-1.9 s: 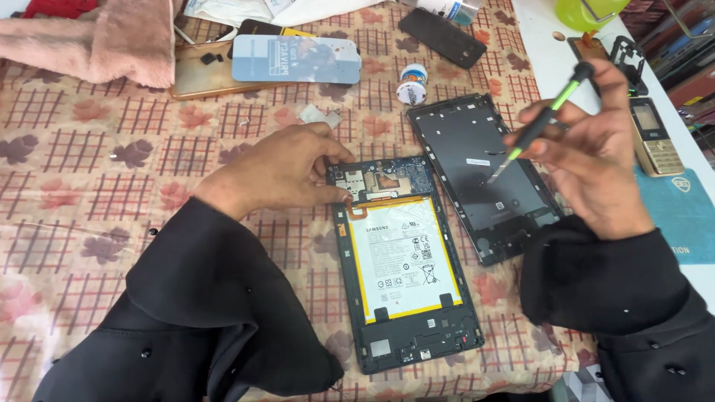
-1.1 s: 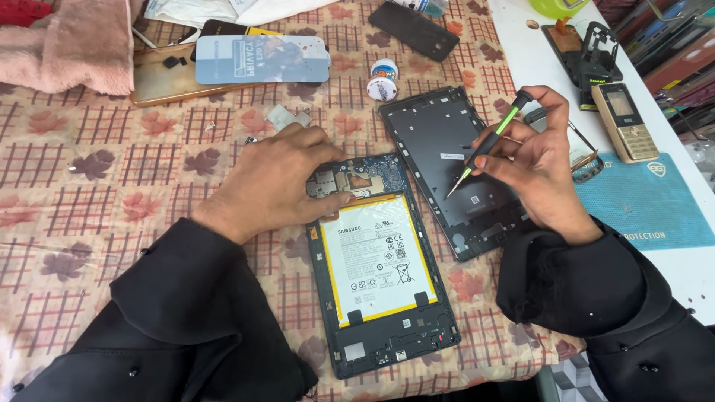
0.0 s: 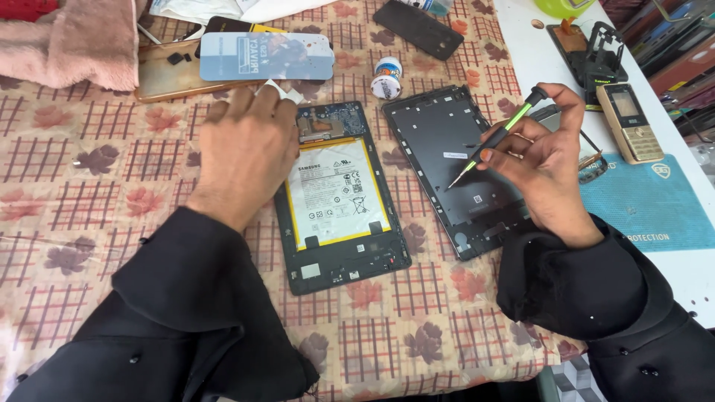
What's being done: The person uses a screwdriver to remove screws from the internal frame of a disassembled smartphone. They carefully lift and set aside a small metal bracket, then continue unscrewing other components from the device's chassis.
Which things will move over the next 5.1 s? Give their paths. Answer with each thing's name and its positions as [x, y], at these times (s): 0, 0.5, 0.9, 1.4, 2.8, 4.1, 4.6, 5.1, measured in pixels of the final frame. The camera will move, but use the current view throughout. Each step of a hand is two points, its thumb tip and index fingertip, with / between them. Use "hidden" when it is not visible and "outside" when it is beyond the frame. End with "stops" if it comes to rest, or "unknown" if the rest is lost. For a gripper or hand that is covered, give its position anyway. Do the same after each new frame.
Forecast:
green and black screwdriver: [497, 136] [497, 138] [501, 145] [493, 153] [463, 154] [455, 158] [454, 167] [455, 170]
opened Samsung tablet chassis with battery: [336, 197] [333, 196] [344, 176] stops
black speaker cover bracket: [349, 262] [357, 261] [382, 235] stops
left hand: [300, 126]/[286, 118] [319, 315]/[394, 226] [376, 274]/[407, 212] [378, 275]/[406, 213] [377, 273]/[402, 204] [374, 205]/[391, 189] [393, 234]/[395, 218] [393, 232]/[395, 221]
right hand: [487, 154]/[537, 99] [489, 156]/[543, 96] [490, 167]/[538, 99] [482, 170]/[530, 106] [449, 163]/[500, 105] [452, 170]/[499, 109] [454, 172]/[501, 118] [453, 174]/[503, 118]

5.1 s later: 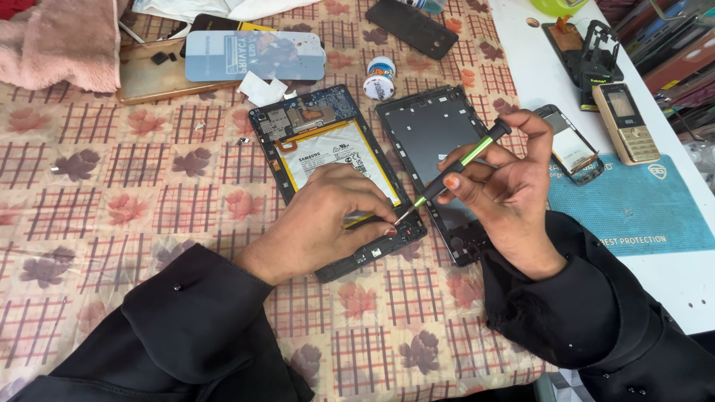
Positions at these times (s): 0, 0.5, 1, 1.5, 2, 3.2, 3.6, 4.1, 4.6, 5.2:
green and black screwdriver: [451, 172] [455, 171] [458, 172] [459, 170] [535, 113] [525, 125] [520, 128] [467, 241] [409, 314] [479, 162]
left hand: [389, 236]/[390, 224] [391, 233]/[391, 225] [394, 233]/[394, 224] [394, 231]/[392, 223] [439, 219]/[445, 213] [312, 272]/[325, 258] [300, 275]/[337, 253] [308, 271]/[335, 251] [322, 273]/[343, 248] [347, 288]/[350, 247]
right hand: [449, 176]/[500, 119] [453, 176]/[504, 120] [454, 179]/[508, 129] [456, 177]/[514, 126] [523, 121]/[609, 89] [504, 132]/[585, 101] [500, 136]/[579, 102] [446, 252]/[472, 226] [405, 324]/[425, 312] [473, 158]/[483, 142]

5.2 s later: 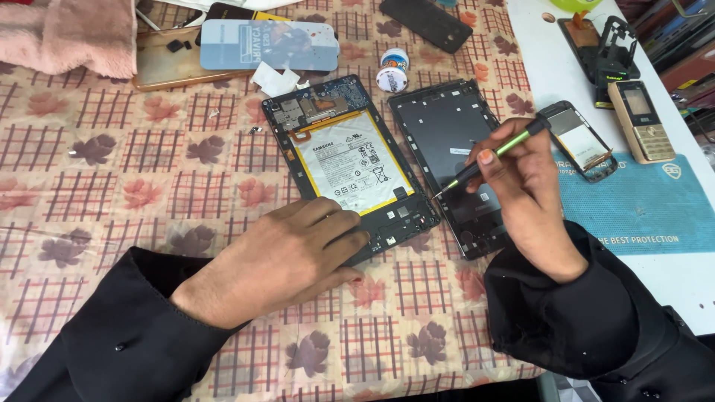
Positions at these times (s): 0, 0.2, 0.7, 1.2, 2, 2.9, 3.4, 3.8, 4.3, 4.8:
green and black screwdriver: [489, 157] [486, 154] [477, 151] [463, 171] [451, 345] [445, 334] [449, 347] [442, 345] [419, 355] [418, 351]
opened Samsung tablet chassis with battery: [349, 169] [349, 169] [349, 170] [360, 189] [361, 199] stops
black speaker cover bracket: [385, 227] [385, 227] [386, 228] [389, 253] [382, 264] stops
left hand: [352, 280]/[356, 239] [352, 281]/[356, 239] [352, 283]/[357, 244] [360, 293]/[358, 254] [376, 305]/[375, 261] [368, 306]/[384, 258] [368, 309]/[383, 258] [370, 308]/[384, 258] [362, 288]/[379, 259] [361, 286]/[379, 259]
right hand: [484, 153]/[495, 138] [486, 150]/[493, 138] [476, 153]/[480, 140] [460, 163]/[459, 156] [439, 351]/[456, 344] [444, 362]/[464, 372] [443, 362]/[448, 363] [432, 362]/[449, 363] [416, 379]/[434, 375] [409, 371]/[421, 371]

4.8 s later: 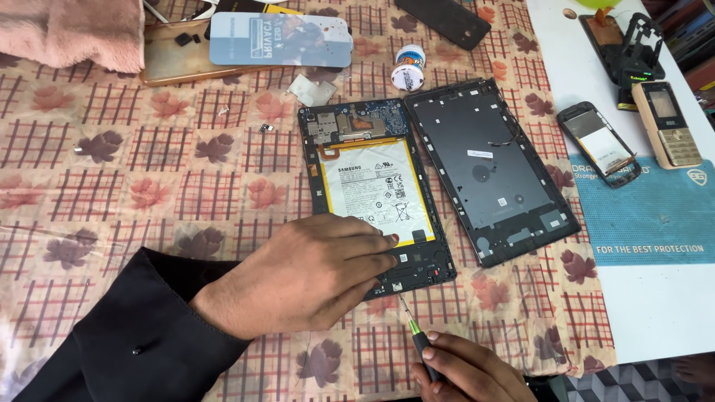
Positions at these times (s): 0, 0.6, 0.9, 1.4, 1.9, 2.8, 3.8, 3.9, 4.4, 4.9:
green and black screwdriver: [427, 353] [425, 359] [419, 352] [415, 350] [410, 352] [391, 339] [396, 343] [397, 342] [407, 341] [412, 348]
left hand: [372, 288]/[390, 260] [368, 286]/[390, 262] [355, 281]/[387, 265] [327, 292]/[386, 260] [335, 301]/[386, 262] [330, 293]/[378, 256] [353, 308]/[385, 255] [355, 306]/[384, 254] [353, 305]/[383, 253] [347, 297]/[386, 252]
right hand: [417, 372]/[430, 374] [414, 377]/[428, 363] [409, 376]/[424, 377] [403, 377]/[434, 371] [396, 375]/[409, 367] [387, 353]/[401, 366] [404, 368]/[402, 341] [406, 370]/[404, 345] [404, 367]/[414, 368] [403, 365]/[421, 373]

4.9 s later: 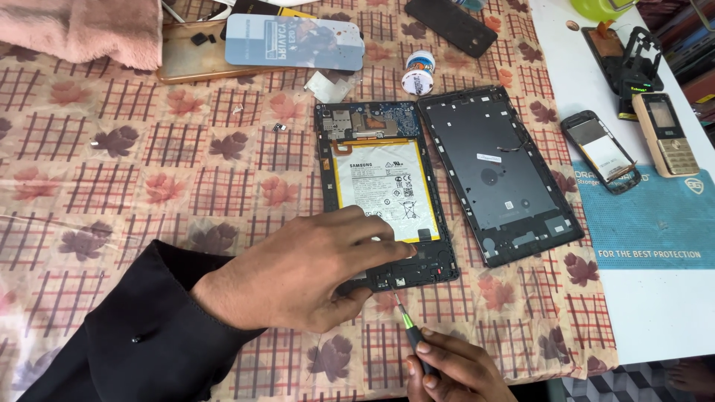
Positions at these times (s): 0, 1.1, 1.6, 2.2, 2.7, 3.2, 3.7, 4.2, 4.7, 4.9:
green and black screwdriver: [420, 348] [401, 340] [409, 348] [414, 347] [416, 344] [457, 343] [485, 369] [479, 334] [449, 354] [483, 343]
black speaker cover bracket: [398, 267] [398, 267] [395, 267] [399, 233] [382, 195] [377, 195] [365, 169] [390, 161] [398, 177] [400, 178]
left hand: [360, 296]/[399, 252] [363, 304]/[400, 254] [364, 303]/[396, 252] [363, 268]/[390, 208] [346, 223]/[374, 187] [362, 220]/[370, 179] [353, 215]/[379, 175] [378, 270]/[400, 174] [378, 292]/[410, 192] [378, 297]/[411, 197]
right hand: [411, 365]/[429, 373] [391, 355]/[410, 376] [396, 356]/[413, 371] [398, 367]/[413, 366] [399, 363]/[415, 357] [478, 377]/[472, 336] [500, 380]/[499, 378] [479, 366]/[485, 339] [468, 387]/[468, 353] [499, 366]/[480, 341]

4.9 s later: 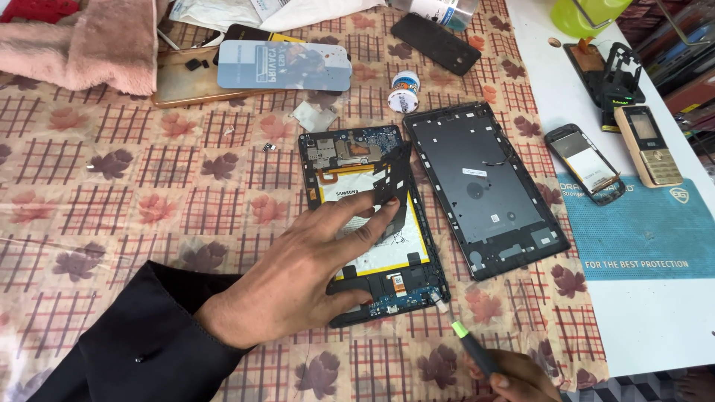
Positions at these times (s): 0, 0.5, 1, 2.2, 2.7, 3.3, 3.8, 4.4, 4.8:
green and black screwdriver: [478, 354] [478, 351] [464, 332] [467, 321] [464, 322] [447, 352] [489, 348] [525, 323] [521, 324]
opened Samsung tablet chassis with battery: [370, 222] [372, 221] [372, 221] [372, 221] [372, 221] [372, 223] [375, 243] [374, 255] [371, 255]
black speaker cover bracket: [381, 192] [377, 178] [352, 182] [255, 165] [235, 193] stops
left hand: [366, 308]/[393, 210] [368, 287]/[380, 194] [320, 214]/[335, 199] [294, 195]/[276, 201] [365, 277]/[361, 215] [361, 287]/[379, 254] [366, 322]/[373, 299] [370, 283]/[385, 251] [402, 340]/[397, 321]
right hand: [494, 377]/[475, 352] [489, 370]/[476, 353] [459, 354]/[460, 329] [454, 335]/[460, 315] [451, 341]/[455, 319] [450, 378]/[448, 356] [503, 380]/[495, 342] [522, 323]/[501, 312] [521, 321]/[496, 312]

